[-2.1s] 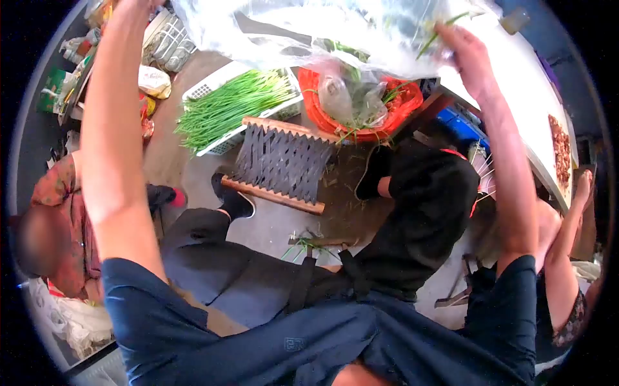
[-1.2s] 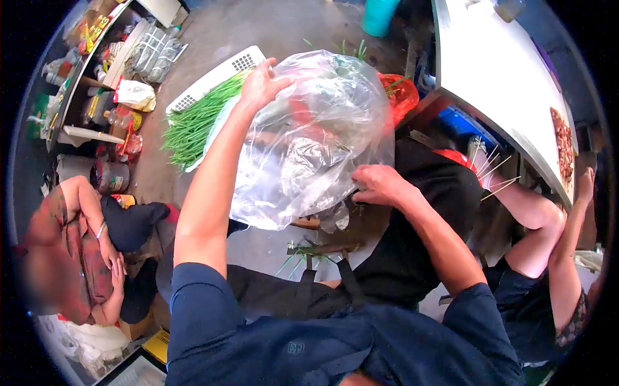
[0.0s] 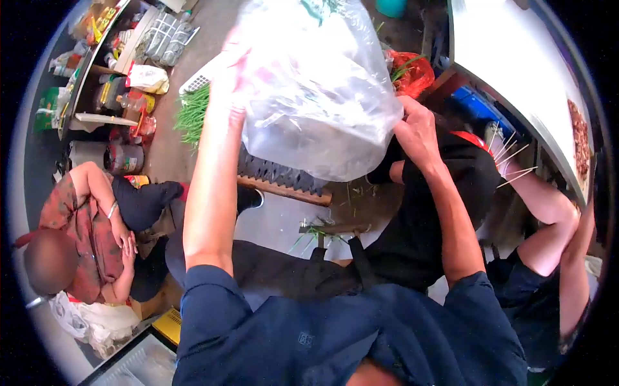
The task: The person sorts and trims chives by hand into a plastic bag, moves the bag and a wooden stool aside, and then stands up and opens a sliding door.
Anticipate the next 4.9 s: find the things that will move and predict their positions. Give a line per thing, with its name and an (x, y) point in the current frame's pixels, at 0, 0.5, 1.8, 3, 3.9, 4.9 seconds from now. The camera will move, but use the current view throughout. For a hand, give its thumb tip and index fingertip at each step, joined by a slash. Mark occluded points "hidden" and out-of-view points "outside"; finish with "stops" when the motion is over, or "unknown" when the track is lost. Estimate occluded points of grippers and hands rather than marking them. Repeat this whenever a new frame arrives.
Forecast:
large clear plastic bag: (317, 92) (329, 124) (225, 351) hidden hidden hidden
wooden folding stool with black woven seat: (287, 172) (287, 172) (268, 174) (286, 159) stops
handful of chive scraps: (321, 233) (321, 233) (321, 233) (325, 231) (288, 227) (294, 237)
left hand: (248, 46)/(255, 35) (338, 138)/(336, 106) (214, 366)/(213, 369) (305, 233)/(314, 223) (287, 237)/(288, 235) (287, 236)/(291, 240)
right hand: (388, 112)/(391, 109) (339, 144)/(332, 124) (316, 217)/(316, 213) (344, 204)/(345, 200) (363, 161)/(367, 153) (349, 199)/(349, 192)

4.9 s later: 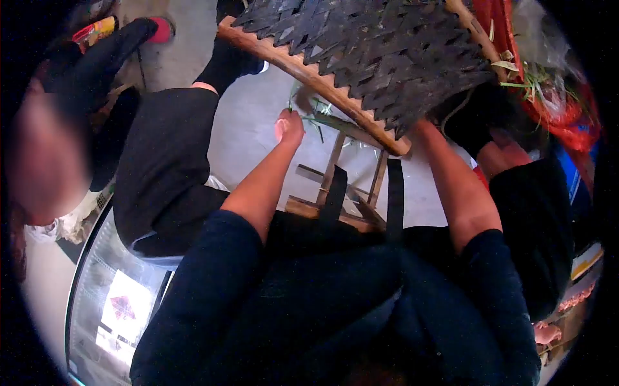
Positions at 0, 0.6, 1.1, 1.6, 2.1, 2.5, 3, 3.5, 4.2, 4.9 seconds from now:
wooden folding stool with black woven seat: (363, 53) (363, 53) (363, 53) (363, 53) (363, 53) (363, 53) (363, 53) (363, 53) (363, 53) (429, 84)
handful of chive scraps: (302, 114) hidden hidden hidden hidden (337, 118) (276, 154) hidden (494, 29) hidden
left hand: (295, 115)/(298, 119) (348, 113)/(340, 98) (378, 112)/(373, 95) (389, 118)/(386, 99) (382, 116)/(380, 95) (341, 110)/(350, 113) (279, 130)/(294, 128) unknown
right hand: (398, 107)/(400, 96) (381, 109)/(387, 97) (387, 98)/(386, 98) (399, 93)/(408, 82) (367, 113)/(372, 106) (340, 141)/(342, 133) (288, 198)/(281, 179) unknown

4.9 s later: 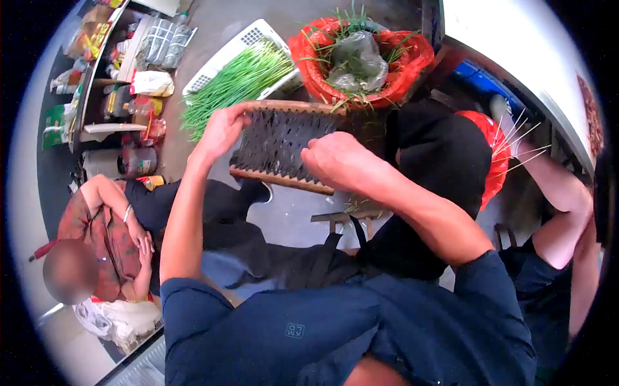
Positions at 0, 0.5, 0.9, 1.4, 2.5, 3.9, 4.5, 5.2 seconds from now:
wooden folding stool with black woven seat: (285, 145) (260, 168) (260, 168) (260, 168) (277, 146) (185, 373) (289, 326) (288, 353)
left hand: (243, 113)/(250, 110) (197, 190)/(200, 179) (289, 179)/(280, 157) (202, 177)/(236, 145) (271, 162)/(278, 162) (161, 370)/(156, 366) (285, 345)/(285, 341) (183, 308)/(180, 302)
right hand: (317, 167)/(324, 165) (306, 202)/(306, 197) (289, 152)/(254, 171) (227, 234)/(207, 196) (311, 190)/(314, 182) (306, 252)/(306, 247) (312, 248)/(311, 241) (310, 243)/(312, 236)

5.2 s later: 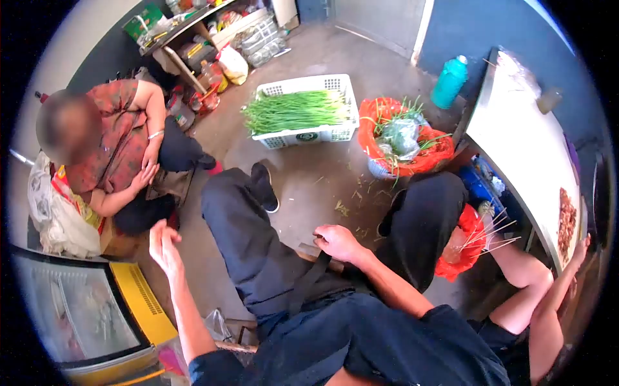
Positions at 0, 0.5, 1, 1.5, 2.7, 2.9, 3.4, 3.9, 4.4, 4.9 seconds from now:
left hand: (166, 232)/(167, 224) (287, 131)/(292, 128) (286, 139)/(291, 135) (318, 172)/(323, 167) (169, 140)/(172, 137) (157, 150)/(161, 144) (200, 48)/(207, 49) (176, 73)/(181, 75) (200, 39)/(204, 41) (202, 31)/(205, 34)
right hand: (316, 240)/(319, 237) (369, 211)/(368, 206) (414, 176)/(415, 165) (404, 165)/(404, 155) (393, 132)/(394, 142) (376, 81)/(380, 92) (384, 157)/(384, 161) (368, 44)/(366, 50) (293, 38)/(291, 43) (252, 34)/(250, 39)

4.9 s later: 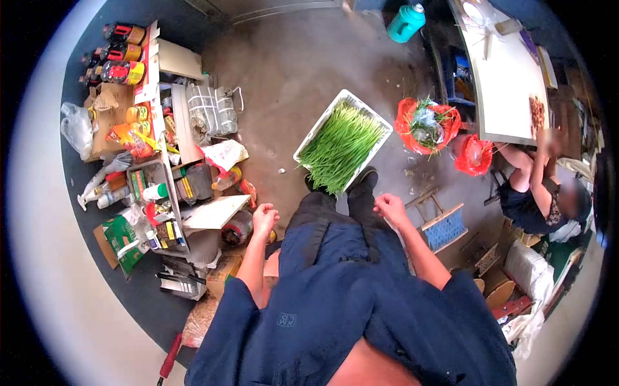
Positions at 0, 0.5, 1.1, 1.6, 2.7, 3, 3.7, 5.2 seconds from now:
metal door with glass pane: (271, 6) (271, 6) (271, 6) (271, 6) hidden outside outside outside
left hand: (274, 211)/(272, 205) (247, 183)/(248, 177) (225, 148)/(228, 144) (252, 103)/(257, 98) outside outside outside (269, 117)/(267, 87)
right hand: (378, 201)/(375, 201) (387, 190)/(386, 191) (292, 166)/(294, 166) (309, 208)/(308, 209) (295, 107)/(295, 109) (294, 138)/(293, 140) (311, 139)/(310, 139) (339, 203)/(338, 201)

